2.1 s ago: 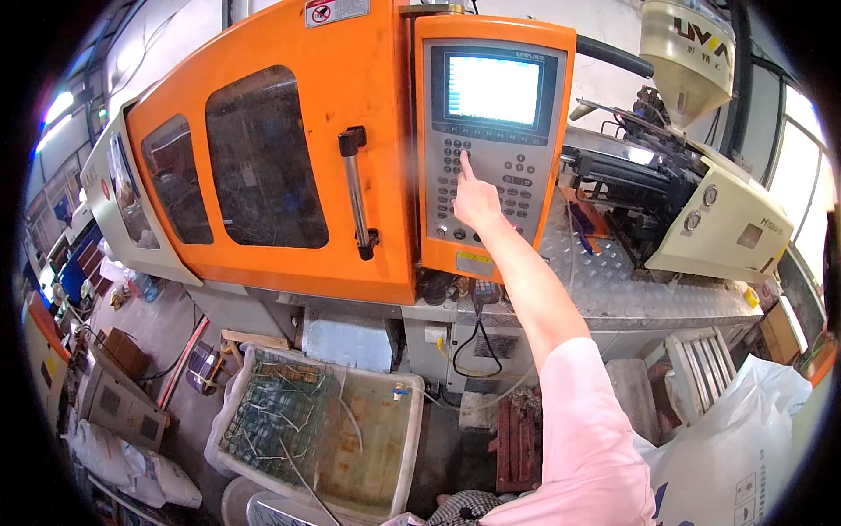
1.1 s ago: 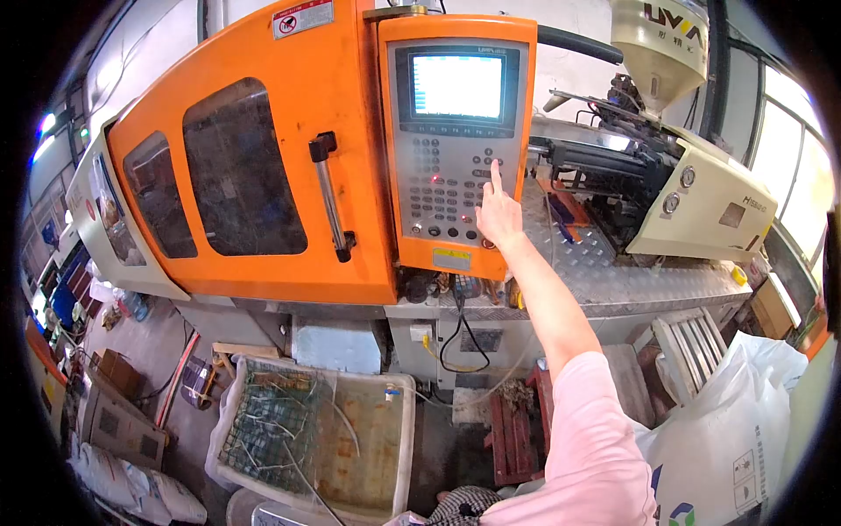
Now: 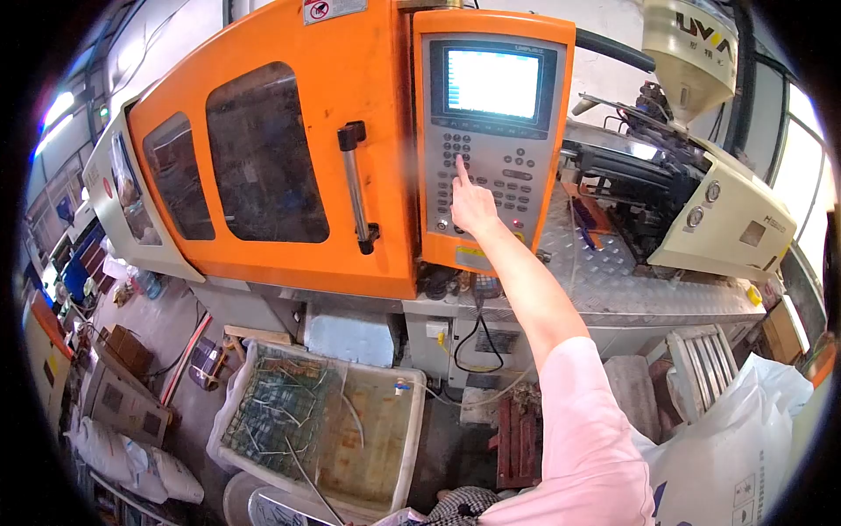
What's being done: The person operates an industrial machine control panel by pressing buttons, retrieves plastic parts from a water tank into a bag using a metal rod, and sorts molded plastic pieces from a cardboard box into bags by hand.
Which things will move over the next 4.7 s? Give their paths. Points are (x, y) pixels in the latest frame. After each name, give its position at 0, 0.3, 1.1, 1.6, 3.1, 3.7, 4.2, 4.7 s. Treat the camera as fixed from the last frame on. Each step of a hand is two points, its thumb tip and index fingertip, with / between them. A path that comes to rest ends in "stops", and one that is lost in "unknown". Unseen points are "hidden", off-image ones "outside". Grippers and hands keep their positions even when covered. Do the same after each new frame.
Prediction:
right hand: (464, 206)/(462, 182) (461, 196)/(460, 173) (456, 205)/(465, 179) (506, 205)/(516, 184) (487, 209)/(495, 187) (463, 201)/(475, 192) (464, 195)/(471, 186) (444, 201)/(454, 181)

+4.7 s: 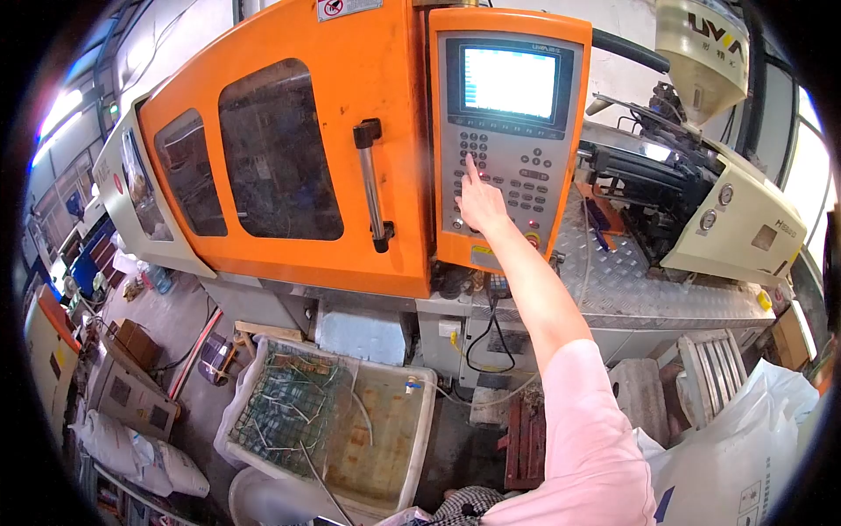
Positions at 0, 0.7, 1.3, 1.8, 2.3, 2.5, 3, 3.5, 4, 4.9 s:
right hand: (461, 200)/(471, 181) (458, 193)/(466, 171) (467, 195)/(472, 170) (481, 203)/(477, 174) (481, 203)/(478, 178) (477, 203)/(478, 178) (508, 206)/(520, 183) (492, 206)/(499, 180) (464, 198)/(466, 178) (472, 212)/(475, 186)

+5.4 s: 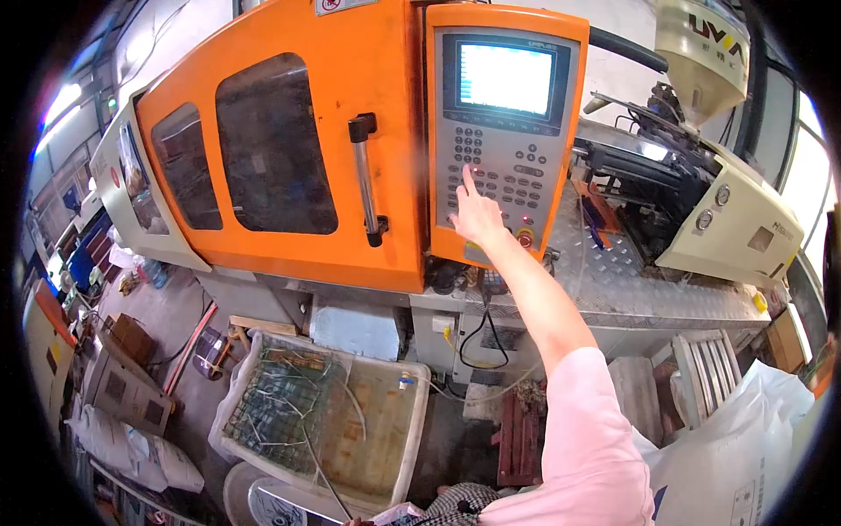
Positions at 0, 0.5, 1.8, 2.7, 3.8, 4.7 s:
long metal rod: (325, 480) (334, 501) (348, 457) (357, 422) stops
left hand: (358, 517)/(371, 522) (356, 519)/(368, 525) outside outside outside outside
right hand: (461, 221)/(468, 195) (436, 329)/(443, 316) (390, 482)/(384, 472) (433, 507)/(436, 506) outside outside

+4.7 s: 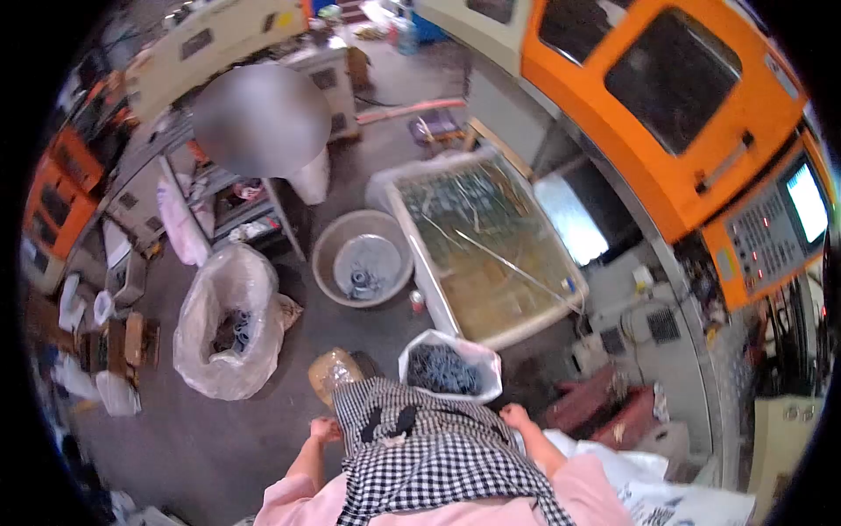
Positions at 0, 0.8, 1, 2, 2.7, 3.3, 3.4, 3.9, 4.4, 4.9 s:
left hand: (335, 420)/(336, 423) (354, 442)/(355, 445) (355, 454)/(354, 455) (349, 396)/(351, 398) (393, 363)/(394, 364) (393, 362)/(394, 363) (392, 362)/(392, 363) (366, 375)/(367, 375) (354, 407)/(355, 408) (348, 405)/(351, 407)
right hand: (498, 414)/(501, 412) (444, 389)/(451, 387) (442, 390)/(449, 387) (494, 455)/(493, 439) (495, 474)/(500, 455) (503, 473)/(509, 456) (502, 472)/(508, 454) (481, 446)/(486, 439) (476, 438)/(485, 438) (474, 437)/(480, 436)

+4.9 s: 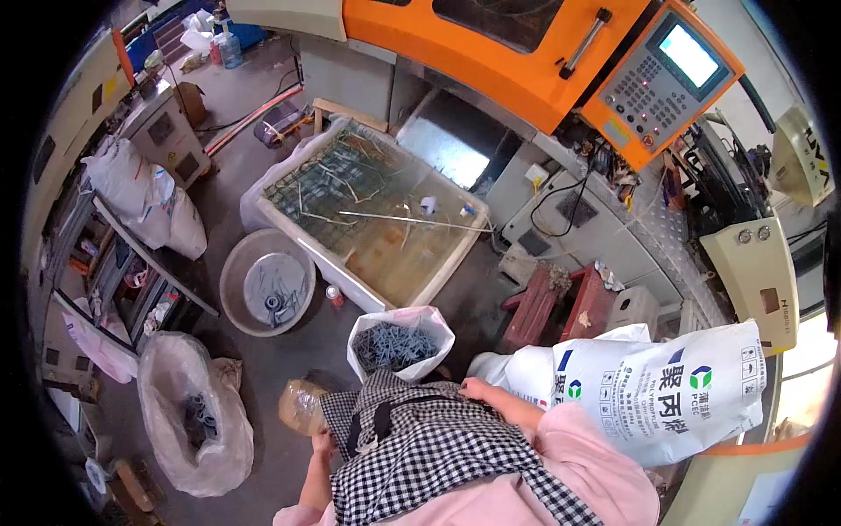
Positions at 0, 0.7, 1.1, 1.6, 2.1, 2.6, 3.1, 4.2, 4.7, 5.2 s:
long metal rod: (415, 221) (415, 221) (415, 221) (420, 227) (470, 222) (475, 226) (458, 225) (434, 220) (403, 220) (442, 233)
gray molded plastic part with curved stem: (428, 205) (428, 205) (428, 205) (428, 205) (426, 188) (422, 192) (418, 190) (400, 193) hidden hidden
left hand: (330, 428)/(334, 429) (361, 431)/(361, 434) (377, 444)/(378, 449) (392, 441)/(391, 447) (388, 395)/(390, 403) (385, 403)/(388, 409) (394, 389)/(396, 395) (392, 392)/(394, 399) (400, 396)/(403, 402) (390, 386)/(393, 392)
right hand: (456, 393)/(461, 389) (468, 313)/(469, 310) (470, 241)/(471, 235) (470, 244)/(464, 238) (531, 264)/(533, 264) (531, 270)/(529, 266) (497, 266)/(496, 263) (463, 254)/(463, 250) (422, 239)/(421, 236) (502, 297)/(505, 296)

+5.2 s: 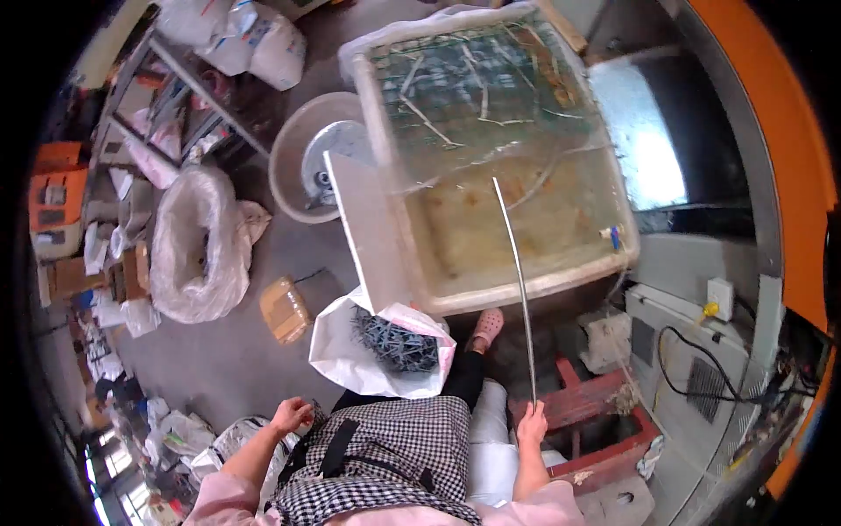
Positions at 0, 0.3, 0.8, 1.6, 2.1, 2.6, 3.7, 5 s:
long metal rod: (522, 289) (472, 240) (419, 242) (419, 242) hidden hidden hidden hidden
left hand: (309, 407)/(309, 412) (296, 417)/(297, 422) (251, 396)/(254, 400) (247, 456)/(250, 456) (167, 390)/(170, 391) (165, 380)/(174, 387) (120, 336)/(124, 338) (124, 283)/(125, 284)
right hand: (530, 403)/(537, 400) (506, 353)/(512, 350) (456, 393)/(466, 390) (316, 399)/(321, 388) (222, 359)/(227, 356) (175, 339)/(181, 333) (113, 314)/(116, 313) (124, 273)/(125, 272)

